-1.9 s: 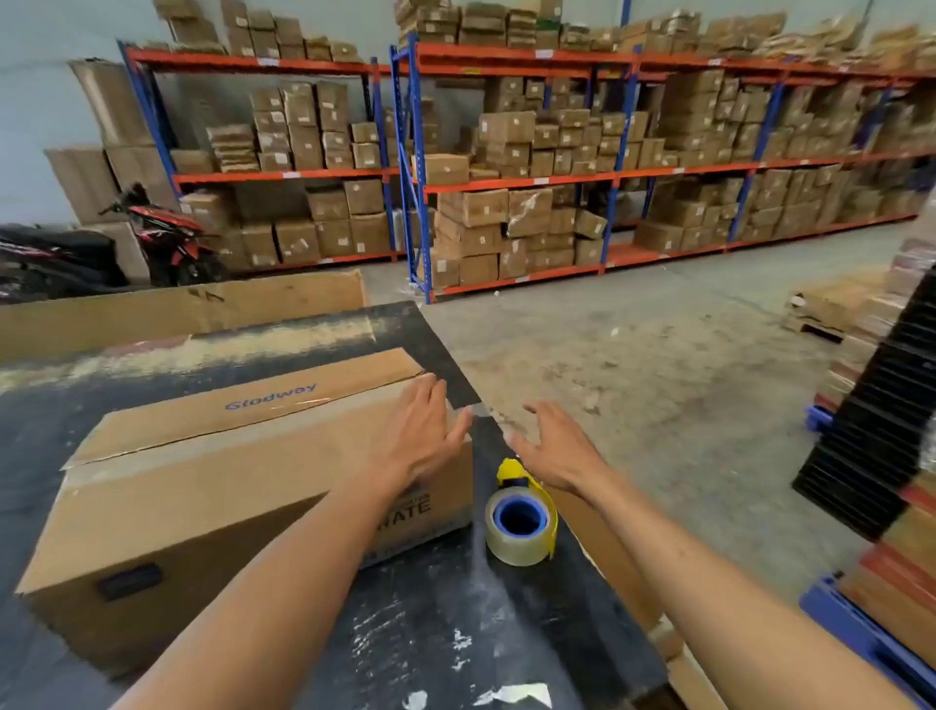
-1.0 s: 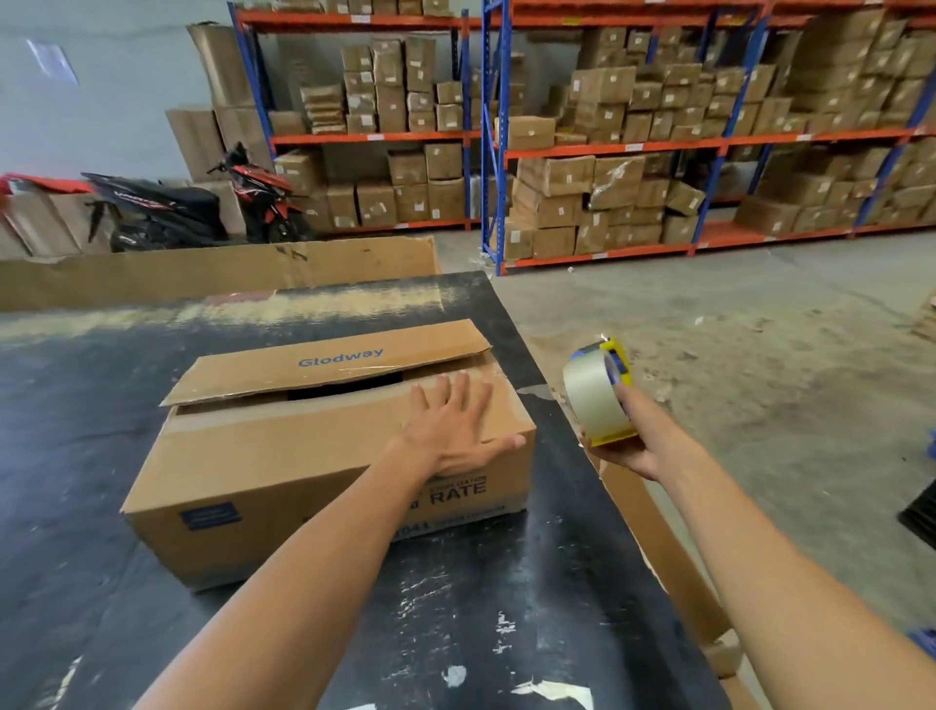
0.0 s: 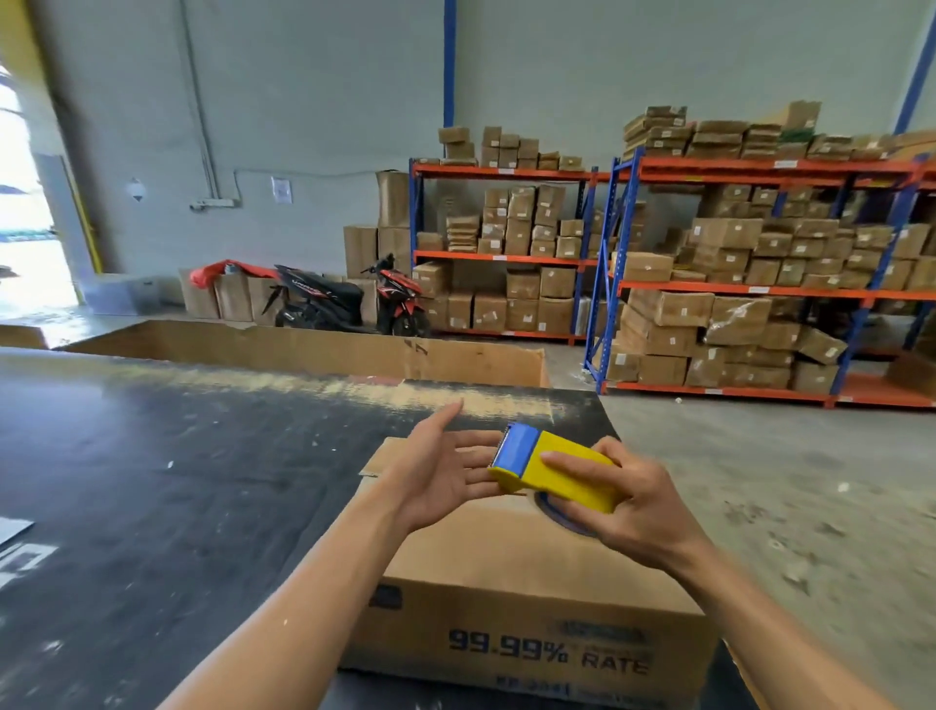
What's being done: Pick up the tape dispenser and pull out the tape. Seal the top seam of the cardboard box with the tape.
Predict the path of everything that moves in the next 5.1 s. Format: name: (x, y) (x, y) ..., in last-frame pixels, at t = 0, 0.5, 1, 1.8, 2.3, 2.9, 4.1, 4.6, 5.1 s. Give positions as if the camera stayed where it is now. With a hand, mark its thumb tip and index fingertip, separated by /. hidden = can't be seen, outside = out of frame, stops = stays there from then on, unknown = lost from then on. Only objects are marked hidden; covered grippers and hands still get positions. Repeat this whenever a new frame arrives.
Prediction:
yellow and blue tape dispenser: (556, 476) (471, 449) (456, 450) (442, 467) (442, 464) (489, 469) (562, 483) (573, 485) (668, 490)
left hand: (475, 409)/(504, 449) (420, 438)/(432, 433) (349, 453)/(357, 443) (360, 479)/(353, 481) (394, 490)/(388, 463) (413, 508)/(386, 462) (488, 530)/(462, 474) (566, 542)/(530, 480) (564, 543)/(531, 482)
right hand: (556, 496)/(547, 447) (479, 466)/(474, 419) (452, 457)/(440, 432) (429, 464)/(414, 450) (427, 466)/(412, 452) (472, 469)/(463, 460) (546, 485)/(534, 473) (546, 489)/(535, 474) (636, 489)/(613, 476)

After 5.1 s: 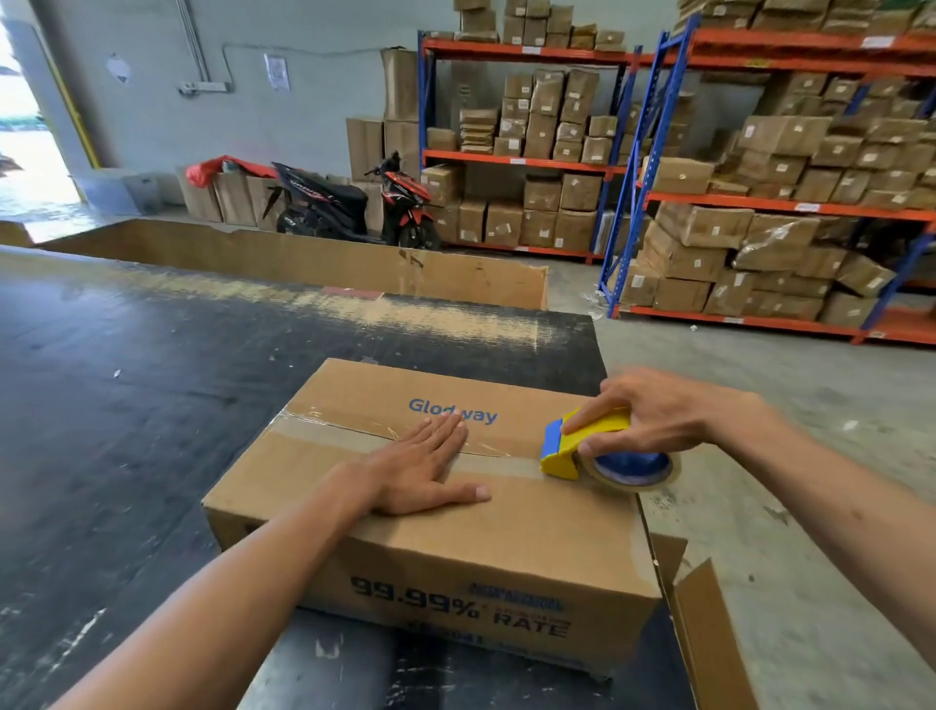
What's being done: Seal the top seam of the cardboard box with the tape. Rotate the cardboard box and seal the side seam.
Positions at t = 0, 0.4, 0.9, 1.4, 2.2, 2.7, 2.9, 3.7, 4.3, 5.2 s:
yellow and blue tape dispenser: (605, 449) (609, 450) (627, 449) (721, 481) (697, 486) (711, 467) (706, 450) (516, 441) (468, 461) (393, 520)
Glodway cardboard box: (439, 505) (439, 505) (439, 505) (439, 505) (439, 505) (413, 498) (429, 485) (428, 460) stops
left hand: (486, 494)/(469, 420) (600, 518)/(543, 425) (597, 518)/(543, 428) (603, 521)/(559, 425) (669, 495)/(625, 447) (626, 465)/(592, 427) (615, 493)/(596, 443) (472, 532)/(490, 459) (469, 536)/(491, 467) (339, 473)/(365, 470)
right hand: (575, 441)/(555, 422) (577, 440)/(559, 422) (602, 439)/(581, 419) (701, 481)/(669, 451) (686, 506)/(653, 478) (696, 478)/(676, 443) (685, 437)/(674, 408) (512, 410)/(514, 392) (466, 422)/(472, 403) (388, 566)/(391, 490)

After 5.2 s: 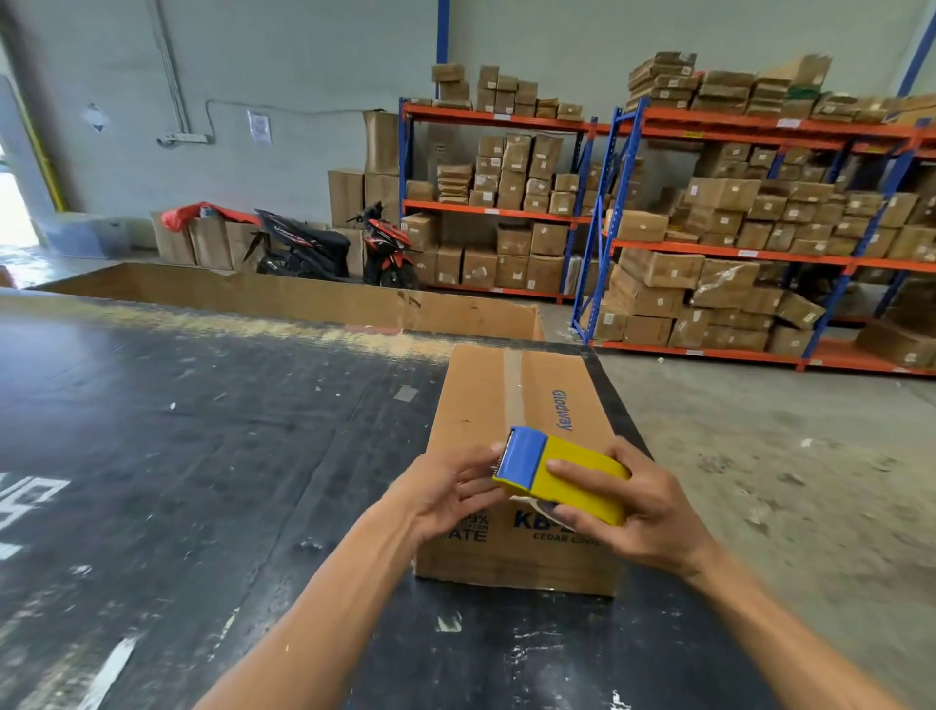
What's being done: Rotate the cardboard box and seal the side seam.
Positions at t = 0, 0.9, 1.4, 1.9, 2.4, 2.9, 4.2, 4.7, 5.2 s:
yellow and blue tape dispenser: (560, 477) (523, 492) (519, 492) (516, 488) (554, 491) (595, 493) (649, 495) (703, 500) (702, 499)
left hand: (504, 449)/(506, 453) (428, 472)/(431, 463) (408, 470)/(397, 443) (470, 492)/(485, 449) (468, 496)/(476, 446) (496, 505)/(505, 450) (593, 507)/(588, 457) (592, 506)/(591, 455) (639, 509)/(619, 459)
right hand: (561, 511)/(555, 455) (531, 525)/(500, 488) (517, 520)/(488, 485) (513, 517)/(486, 482) (558, 530)/(530, 491) (606, 519)/(564, 487) (670, 532)/(624, 496) (726, 543)/(680, 497) (725, 535)/(678, 496)

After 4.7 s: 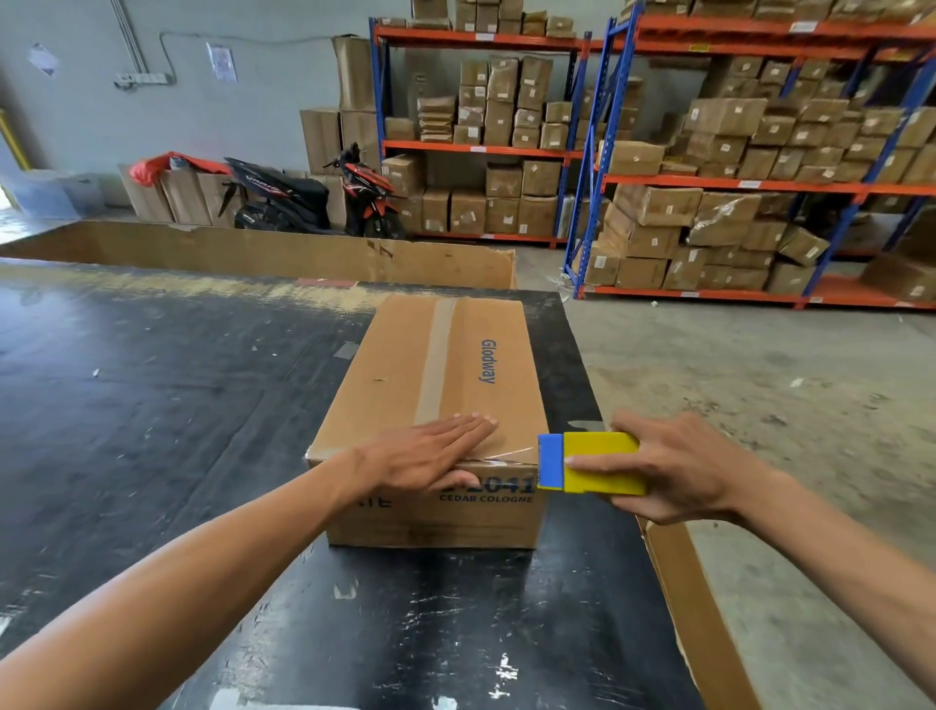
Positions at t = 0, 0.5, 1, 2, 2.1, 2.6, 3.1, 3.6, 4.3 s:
yellow and blue tape dispenser: (592, 463) (594, 462) (628, 460) (600, 457) (601, 449) (600, 417) (551, 394) (534, 378) (573, 350)
Glodway cardboard box: (434, 416) (434, 416) (434, 416) (434, 416) (434, 416) (403, 418) (396, 421) (412, 428) (380, 426)
left hand: (480, 471)/(494, 415) (532, 472)/(530, 417) (526, 475)/(534, 417) (553, 423)/(511, 393) (556, 430)/(514, 395) (474, 466)/(460, 428) (440, 469)/(443, 401) (484, 470)/(455, 390) (558, 432)/(487, 389)
right hand: (613, 509)/(567, 460) (613, 500)/(569, 459) (651, 506)/(607, 457) (618, 507)/(597, 474) (616, 503)/(595, 466) (594, 421)/(586, 388) (540, 387)/(548, 357) (520, 365)/(532, 335) (563, 327)/(577, 301)

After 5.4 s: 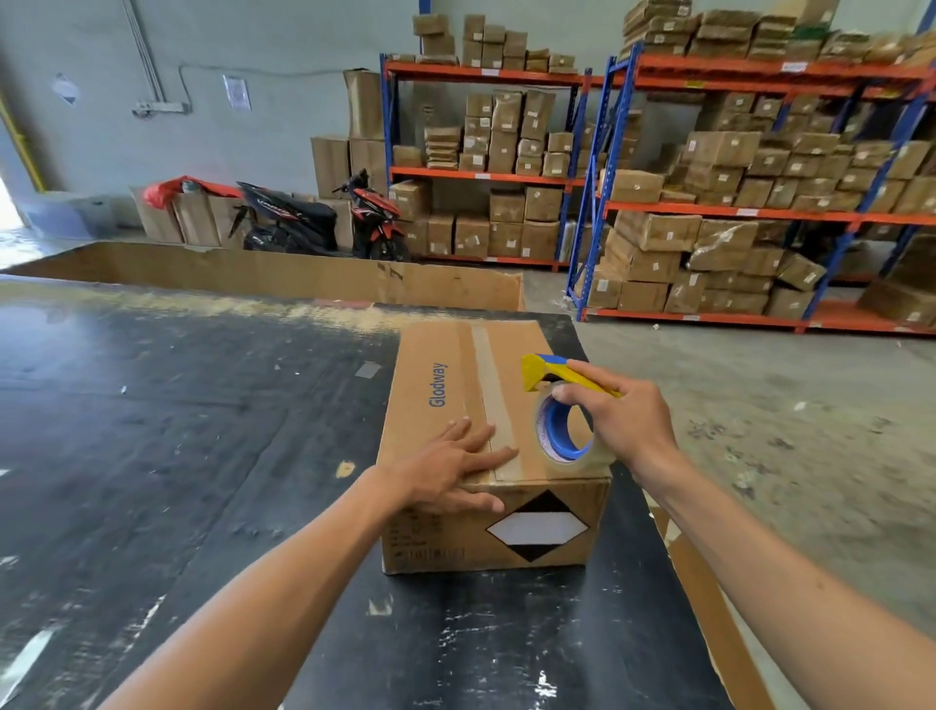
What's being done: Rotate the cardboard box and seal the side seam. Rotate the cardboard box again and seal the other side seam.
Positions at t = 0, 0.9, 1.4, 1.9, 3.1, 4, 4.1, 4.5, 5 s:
yellow and blue tape dispenser: (566, 407) (569, 437) (525, 459) (509, 461) (487, 483) (485, 482) (489, 482) (555, 475) (555, 474)
left hand: (501, 500)/(516, 444) (456, 385)/(477, 403) (460, 408)/(477, 415) (409, 454)/(411, 423) (378, 481)/(341, 431) (433, 494)/(443, 443) (432, 494)/(442, 441) (440, 495)/(447, 442) (494, 492)/(504, 441)
right hand: (556, 385)/(566, 360) (563, 451)/(571, 399) (531, 500)/(519, 441) (508, 499)/(494, 439) (494, 516)/(462, 488) (486, 515)/(457, 481) (493, 521)/(461, 483) (561, 504)/(526, 476) (565, 507)/(529, 478)

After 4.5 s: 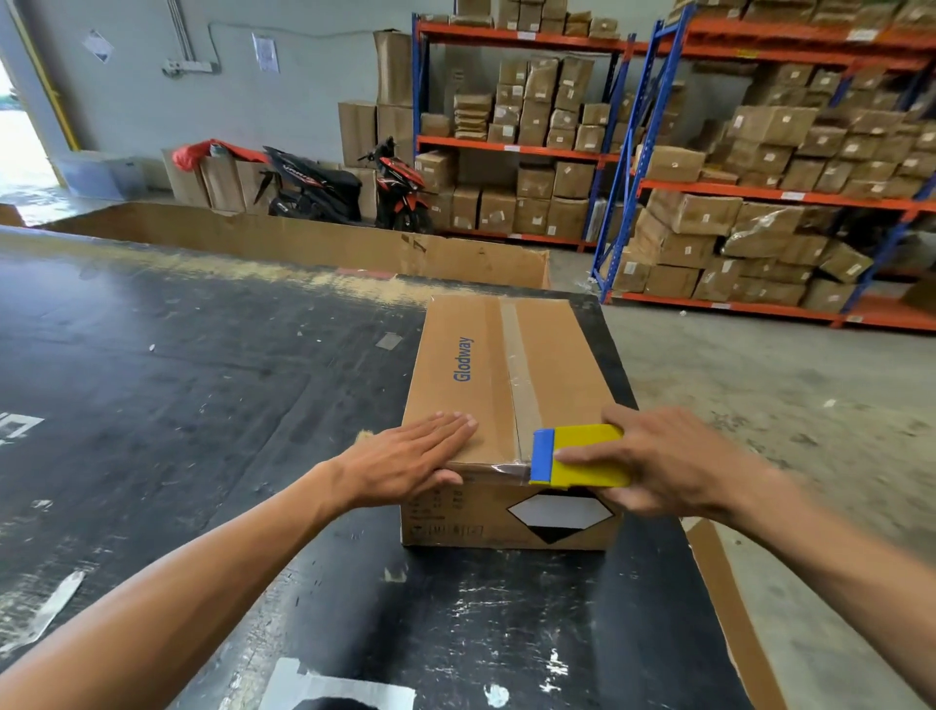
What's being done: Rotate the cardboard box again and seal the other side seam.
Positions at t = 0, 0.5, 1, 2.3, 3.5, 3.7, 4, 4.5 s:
yellow and blue tape dispenser: (582, 457) (582, 456) (647, 459) (700, 468) (702, 477) (699, 481) (721, 497) (718, 516)
left hand: (460, 469)/(469, 417) (515, 470)/(527, 419) (515, 470)/(526, 419) (580, 476)/(578, 423) (619, 475)/(610, 423) (621, 476)/(611, 427) (627, 475)/(611, 433) (649, 448)/(630, 412)
right hand: (587, 486)/(551, 455) (591, 490)/(554, 458) (661, 501)/(614, 456) (716, 505)/(669, 461) (724, 510)/(689, 479) (727, 519)/(688, 486) (743, 536)/(715, 509) (699, 503)/(689, 474)

